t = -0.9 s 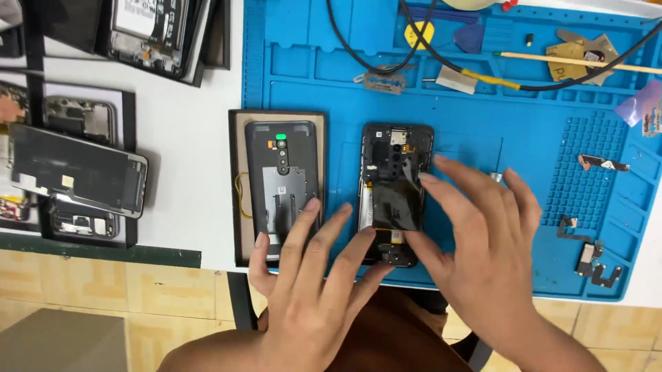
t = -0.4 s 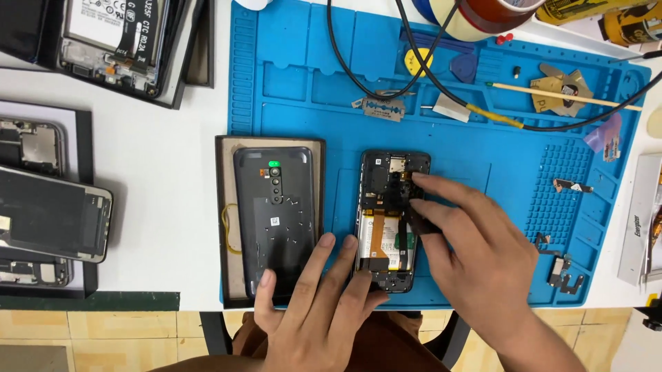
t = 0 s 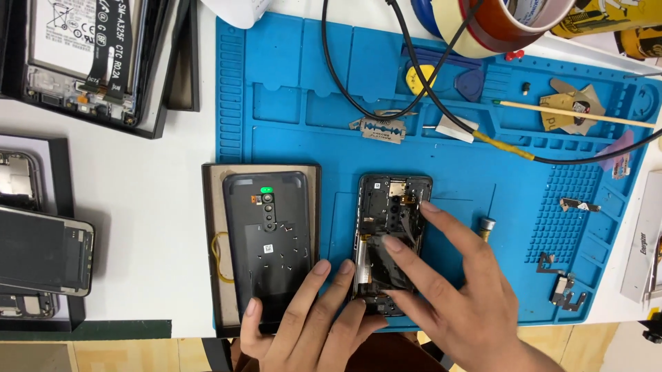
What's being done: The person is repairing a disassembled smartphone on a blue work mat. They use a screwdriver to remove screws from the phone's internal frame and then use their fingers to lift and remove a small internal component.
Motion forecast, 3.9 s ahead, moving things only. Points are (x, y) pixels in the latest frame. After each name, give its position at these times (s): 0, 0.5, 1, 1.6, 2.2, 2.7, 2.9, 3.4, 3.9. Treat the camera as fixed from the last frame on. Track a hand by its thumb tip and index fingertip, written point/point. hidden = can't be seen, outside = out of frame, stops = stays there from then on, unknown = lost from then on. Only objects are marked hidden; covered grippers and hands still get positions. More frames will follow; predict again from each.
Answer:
yellow patterned screwdriver: (484, 231) (484, 231) (515, 227) (441, 224) (417, 281) (438, 310) (436, 305) (434, 283) (431, 208)
left hand: (391, 319)/(359, 311) (395, 316)/(363, 318) (387, 333)/(379, 289) (390, 330)/(377, 285) (359, 350)/(357, 317) unknown
right hand: (391, 285)/(393, 238) (462, 270)/(515, 225) (508, 238)/(614, 183) (425, 229)/(488, 228) (433, 328)/(450, 340) outside outside outside/(459, 367) (433, 260)/(519, 257)

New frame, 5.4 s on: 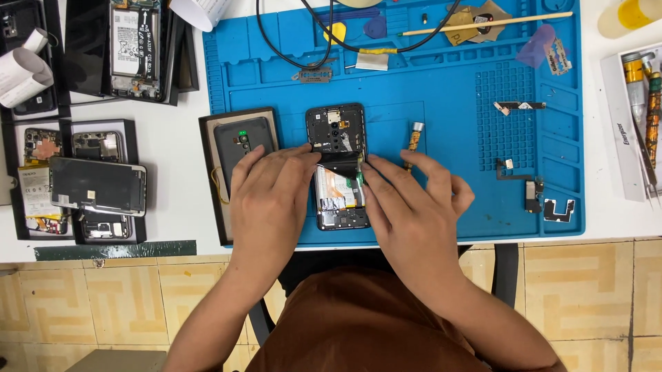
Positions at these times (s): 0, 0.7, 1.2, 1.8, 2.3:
opened smartphone body: (339, 168) (339, 168) (341, 162) (315, 229) (313, 232)
black motherboard cover with film flap: (337, 143) (165, 161) (223, 182) (153, 252) (153, 252)
left hand: (310, 164)/(315, 163) (147, 204)/(139, 202) (183, 197)/(191, 190) (293, 344)/(291, 248) (287, 340)/(289, 253)
right hand: (368, 184)/(365, 168) (305, 214)/(361, 152) (312, 225)/(366, 151) (302, 365)/(340, 286) (297, 359)/(334, 298)

